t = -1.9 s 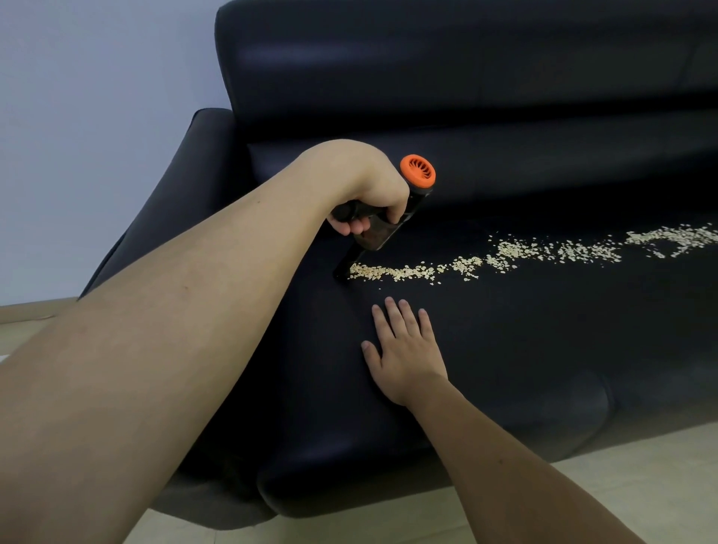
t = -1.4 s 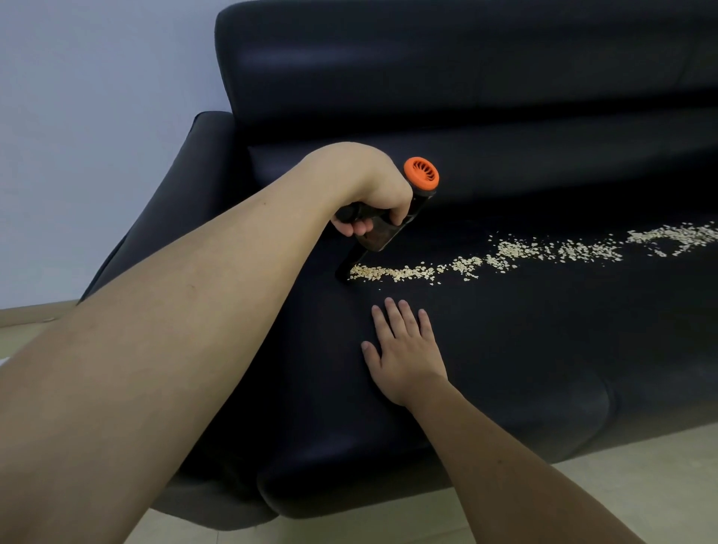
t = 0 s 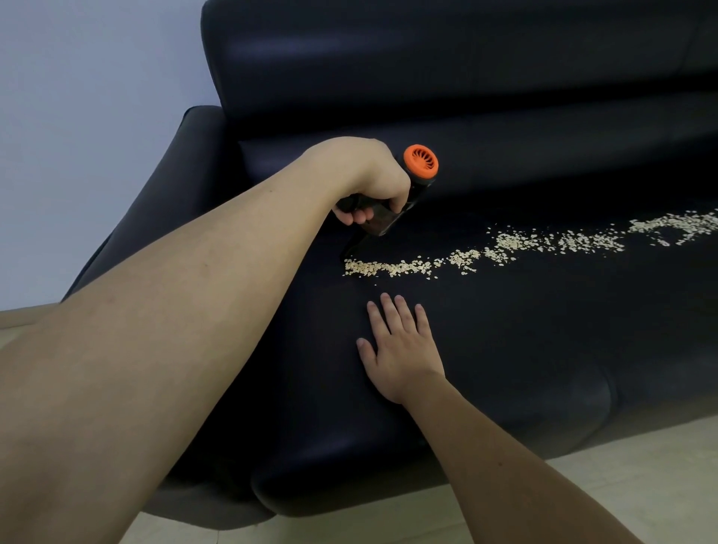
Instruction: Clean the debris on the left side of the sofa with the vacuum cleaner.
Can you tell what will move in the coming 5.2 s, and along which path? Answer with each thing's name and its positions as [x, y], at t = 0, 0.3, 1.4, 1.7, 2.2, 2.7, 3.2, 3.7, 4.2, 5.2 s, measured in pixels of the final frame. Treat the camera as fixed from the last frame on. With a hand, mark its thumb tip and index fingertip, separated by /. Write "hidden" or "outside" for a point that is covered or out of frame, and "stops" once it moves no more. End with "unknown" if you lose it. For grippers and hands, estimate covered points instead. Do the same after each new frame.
black handheld vacuum with orange cap: [390, 209] [400, 208] [412, 214] [410, 217] [407, 223] [404, 228] [403, 234] [410, 233] [415, 227] [436, 231]
left hand: [393, 200]/[377, 200] [401, 199]/[386, 199] [414, 205]/[400, 204] [412, 208]/[397, 208] [408, 213]/[392, 212] [406, 219]/[390, 217] [406, 224]/[390, 222] [414, 223]/[397, 222] [420, 217]/[405, 215] [441, 223]/[425, 220]

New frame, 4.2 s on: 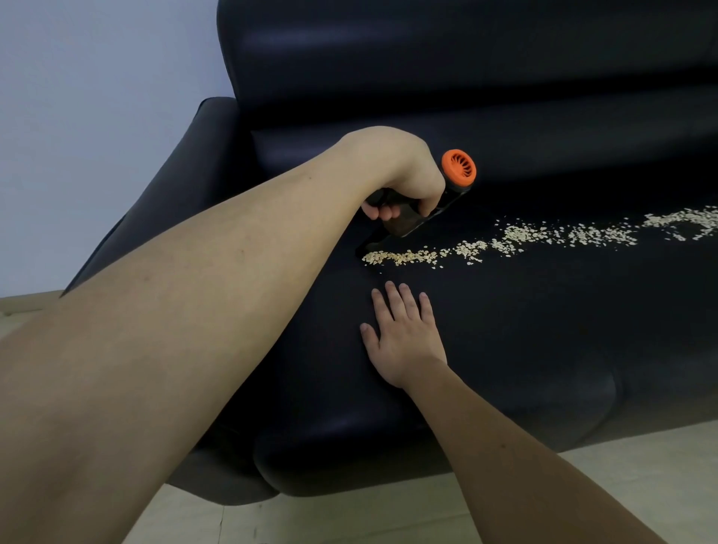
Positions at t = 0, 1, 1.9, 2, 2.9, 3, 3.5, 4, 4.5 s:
black handheld vacuum with orange cap: [418, 211] [438, 215] [420, 218] [418, 220] [413, 215] [414, 216] [430, 218] [450, 225] [449, 223]
left hand: [423, 201]/[409, 199] [444, 207]/[428, 204] [425, 211]/[408, 206] [423, 211]/[405, 207] [418, 205]/[400, 203] [418, 206]/[400, 204] [435, 206]/[419, 204] [457, 212]/[439, 207] [457, 211]/[439, 207]

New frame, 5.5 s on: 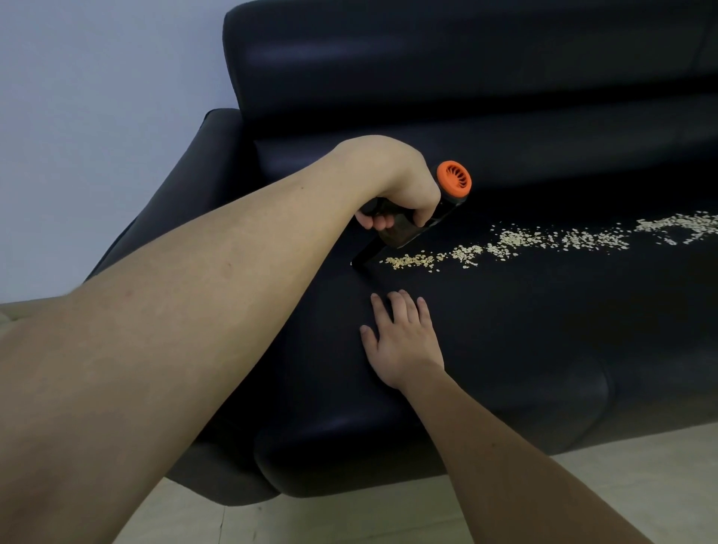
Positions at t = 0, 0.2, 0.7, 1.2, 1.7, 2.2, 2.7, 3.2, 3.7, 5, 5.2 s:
black handheld vacuum with orange cap: [412, 222] [408, 222] [422, 216] [427, 216] [436, 215] [440, 218] [443, 225] [446, 230] [448, 231] [459, 233] [457, 231]
left hand: [418, 211]/[401, 210] [415, 211]/[397, 209] [426, 205]/[410, 207] [432, 207]/[415, 208] [440, 206]/[426, 207] [444, 212]/[428, 211] [443, 224]/[427, 219] [447, 229]/[429, 225] [447, 231]/[428, 226] [459, 232]/[442, 228] [459, 228]/[441, 224]
right hand: [365, 322]/[378, 288] [365, 322]/[378, 288] [365, 320]/[377, 288] [364, 322]/[377, 288] [365, 321]/[378, 288] [400, 316]/[417, 284] [410, 314]/[423, 284] stops

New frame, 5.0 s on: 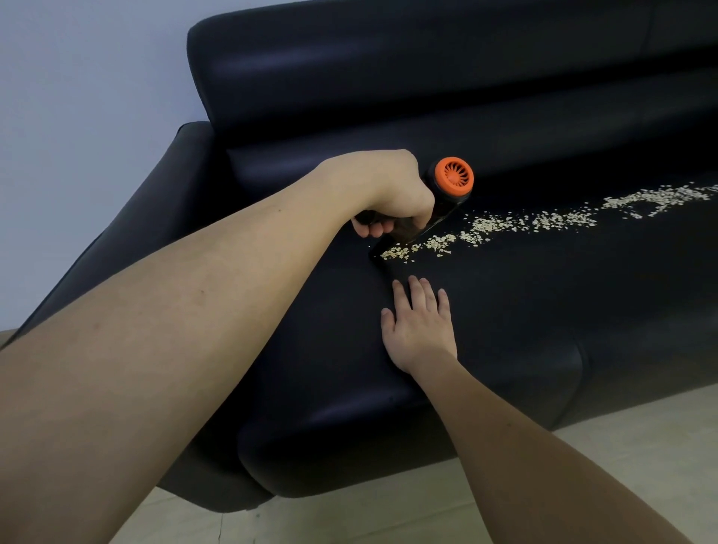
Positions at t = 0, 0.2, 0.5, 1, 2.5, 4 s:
black handheld vacuum with orange cap: [420, 218] [417, 216] [414, 214] [417, 215] [435, 220] [429, 223]
left hand: [419, 217]/[403, 214] [418, 213]/[403, 211] [412, 213]/[397, 210] [415, 215]/[398, 212] [432, 220]/[415, 217] [423, 232]/[406, 221]

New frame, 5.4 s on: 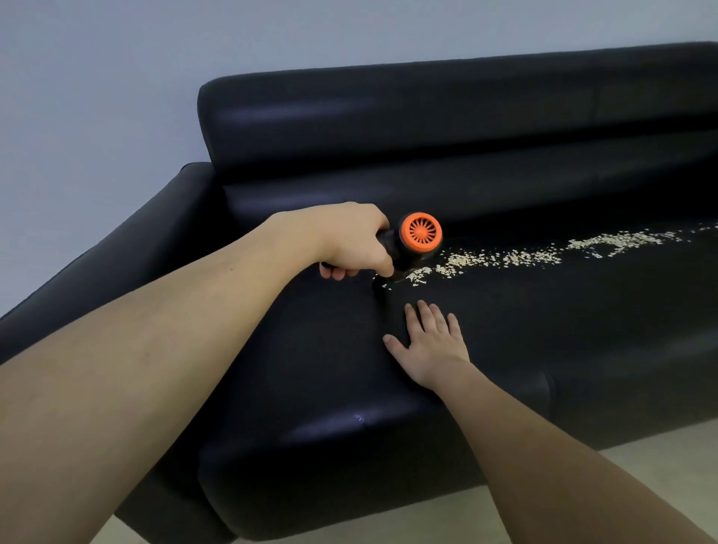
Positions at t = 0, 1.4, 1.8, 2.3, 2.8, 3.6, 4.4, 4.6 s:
black handheld vacuum with orange cap: [401, 249] [398, 251] [406, 255] [409, 252] [421, 258] [420, 254] [441, 254] [445, 256]
left hand: [388, 266]/[376, 255] [382, 266]/[371, 253] [390, 270]/[380, 256] [395, 266]/[382, 251] [404, 273]/[393, 255] [405, 267]/[393, 252] [424, 267]/[411, 252] [428, 269]/[418, 253]
right hand: [387, 330]/[409, 300] [403, 321]/[412, 296] [404, 322]/[412, 297] [404, 322]/[412, 297] [404, 322]/[412, 297] [404, 321]/[412, 296] [416, 322]/[439, 298] [423, 319]/[438, 296]

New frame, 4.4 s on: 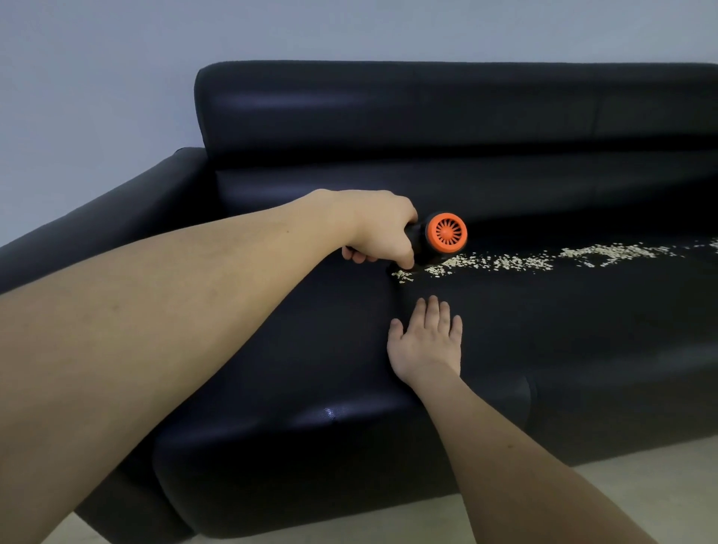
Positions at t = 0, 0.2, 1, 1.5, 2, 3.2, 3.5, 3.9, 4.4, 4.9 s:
black handheld vacuum with orange cap: [426, 246] [430, 248] [430, 246] [445, 252] [450, 248] [459, 245] [464, 247] [441, 243] [437, 233] [454, 230]
left hand: [407, 258]/[396, 242] [412, 260]/[403, 243] [412, 261]/[403, 244] [426, 265]/[414, 249] [429, 262]/[417, 246] [440, 258]/[428, 244] [444, 258]/[432, 244] [424, 257]/[409, 242] [419, 248]/[405, 236] [439, 246]/[422, 234]
right hand: [399, 318]/[425, 296] [406, 315]/[424, 294] [411, 320]/[432, 297] [414, 321]/[434, 298] [426, 314]/[447, 292] [426, 318]/[449, 296] [425, 319]/[450, 296] [426, 319]/[449, 295] [433, 304]/[465, 286] [443, 310]/[461, 288]

